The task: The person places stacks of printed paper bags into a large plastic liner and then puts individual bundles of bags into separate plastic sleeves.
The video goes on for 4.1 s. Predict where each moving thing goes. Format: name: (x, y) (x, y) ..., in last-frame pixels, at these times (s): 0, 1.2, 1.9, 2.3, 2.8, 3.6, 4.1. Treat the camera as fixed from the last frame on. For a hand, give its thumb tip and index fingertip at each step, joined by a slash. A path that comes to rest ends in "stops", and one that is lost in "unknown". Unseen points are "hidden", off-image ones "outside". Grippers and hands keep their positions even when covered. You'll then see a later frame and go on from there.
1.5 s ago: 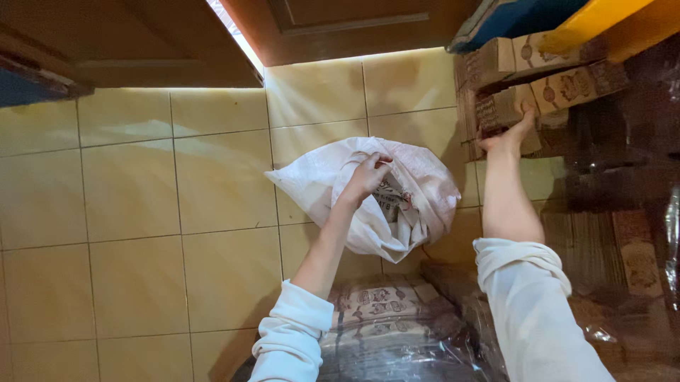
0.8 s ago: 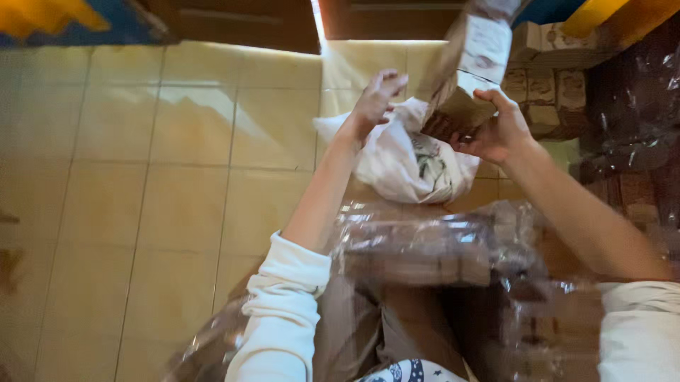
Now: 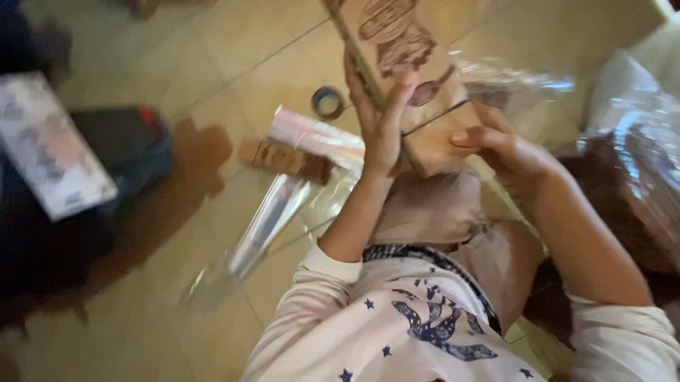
bundle of printed brown paper bags: (402, 74) (265, 183) hidden hidden hidden hidden hidden
left hand: (407, 86)/(358, 50) (294, 167)/(268, 179) outside outside (658, 167)/(659, 159) (677, 163)/(675, 160) outside
right hand: (463, 138)/(463, 106) (363, 166)/(356, 162) outside outside outside outside outside

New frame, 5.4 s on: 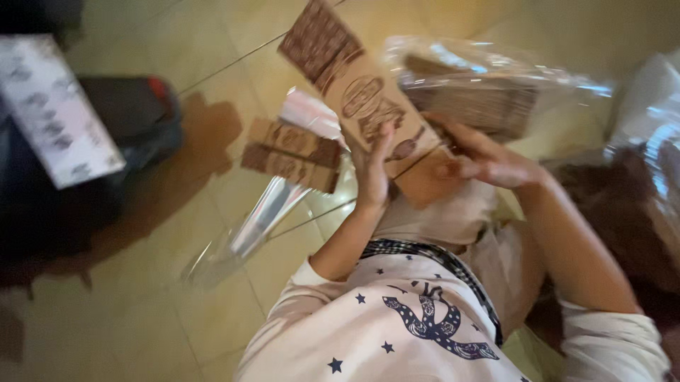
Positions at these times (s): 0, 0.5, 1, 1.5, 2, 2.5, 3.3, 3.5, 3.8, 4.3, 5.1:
bundle of printed brown paper bags: (372, 104) (256, 198) (273, 190) stops
bundle of printed brown paper bags: outside outside outside outside outside outside outside outside outside outside (430, 78)
left hand: (385, 130)/(348, 106) (264, 198)/(248, 199) (278, 192)/(261, 197) (402, 152)/(403, 137) outside outside outside outside outside outside (431, 88)/(416, 76)
right hand: (443, 175)/(425, 116) (350, 186)/(336, 169) (356, 178)/(348, 165) (451, 156)/(444, 147) outside outside outside outside outside outside (526, 131)/(523, 80)

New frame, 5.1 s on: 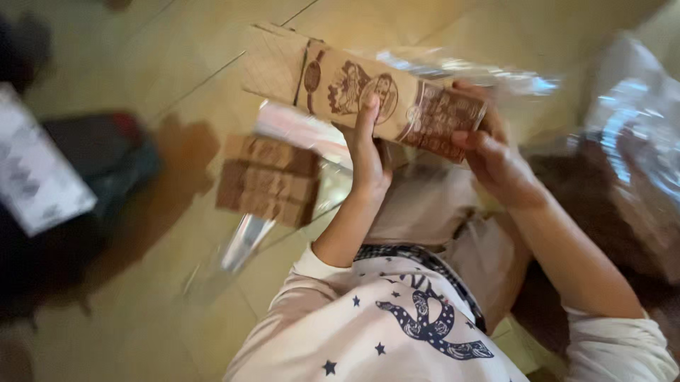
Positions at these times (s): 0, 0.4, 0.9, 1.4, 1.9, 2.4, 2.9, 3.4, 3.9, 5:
bundle of printed brown paper bags: (361, 98) (267, 168) (284, 164) (264, 164) stops
bundle of printed brown paper bags: outside outside outside outside outside outside outside outside outside (545, 45)
left hand: (369, 104)/(361, 90) (263, 177)/(261, 171) (272, 185)/(266, 180) (297, 148)/(285, 138) outside outside outside outside outside (498, 79)/(496, 56)
right hand: (461, 139)/(457, 87) (316, 181)/(316, 157) (311, 194)/(308, 157) (338, 155)/(335, 137) outside outside outside outside outside outside

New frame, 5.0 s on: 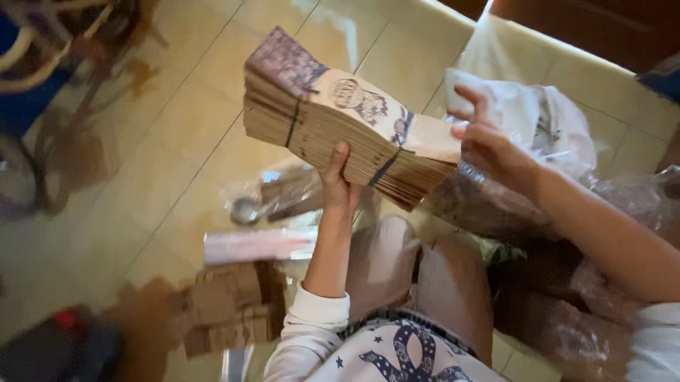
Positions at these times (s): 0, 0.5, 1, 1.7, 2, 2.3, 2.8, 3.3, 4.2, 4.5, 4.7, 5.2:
bundle of printed brown paper bags: (351, 122) (243, 264) (160, 334) (178, 348) (181, 333) (184, 334) (109, 367) hidden hidden hidden hidden hidden
left hand: (344, 147)/(342, 129) (261, 252)/(252, 228) (186, 334)/(183, 326) (191, 337)/(193, 339) (191, 322)/(194, 328) (176, 333)/(178, 329) (166, 260)/(144, 253) (500, 148)/(509, 130) (539, 172)/(544, 168) (531, 166)/(532, 166) (520, 165)/(523, 163) (508, 163)/(514, 160)
right hand: (460, 126)/(446, 98) (288, 270)/(267, 204) (181, 345)/(156, 306) (223, 340)/(195, 326) (223, 317)/(203, 310) (221, 308)/(209, 297) (256, 248)/(247, 226) (572, 132)/(577, 100) outside/(655, 243) (672, 223)/(638, 240) (650, 215)/(635, 234) (632, 193)/(644, 210)

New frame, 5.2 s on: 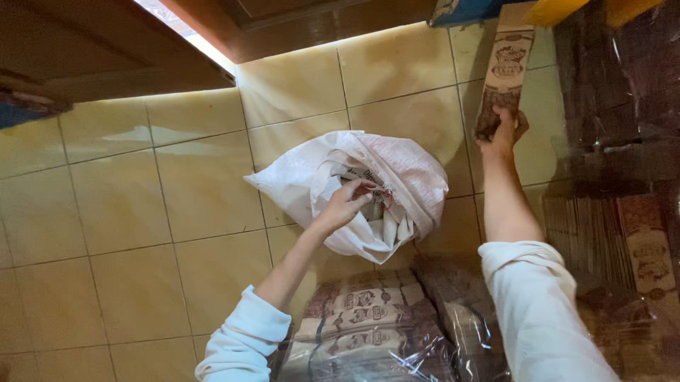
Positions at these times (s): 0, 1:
bundle of printed brown paper bags: (507, 69) outside
left hand: (369, 198)/(373, 186) outside
right hand: (498, 110)/(519, 113) outside/(198, 347)

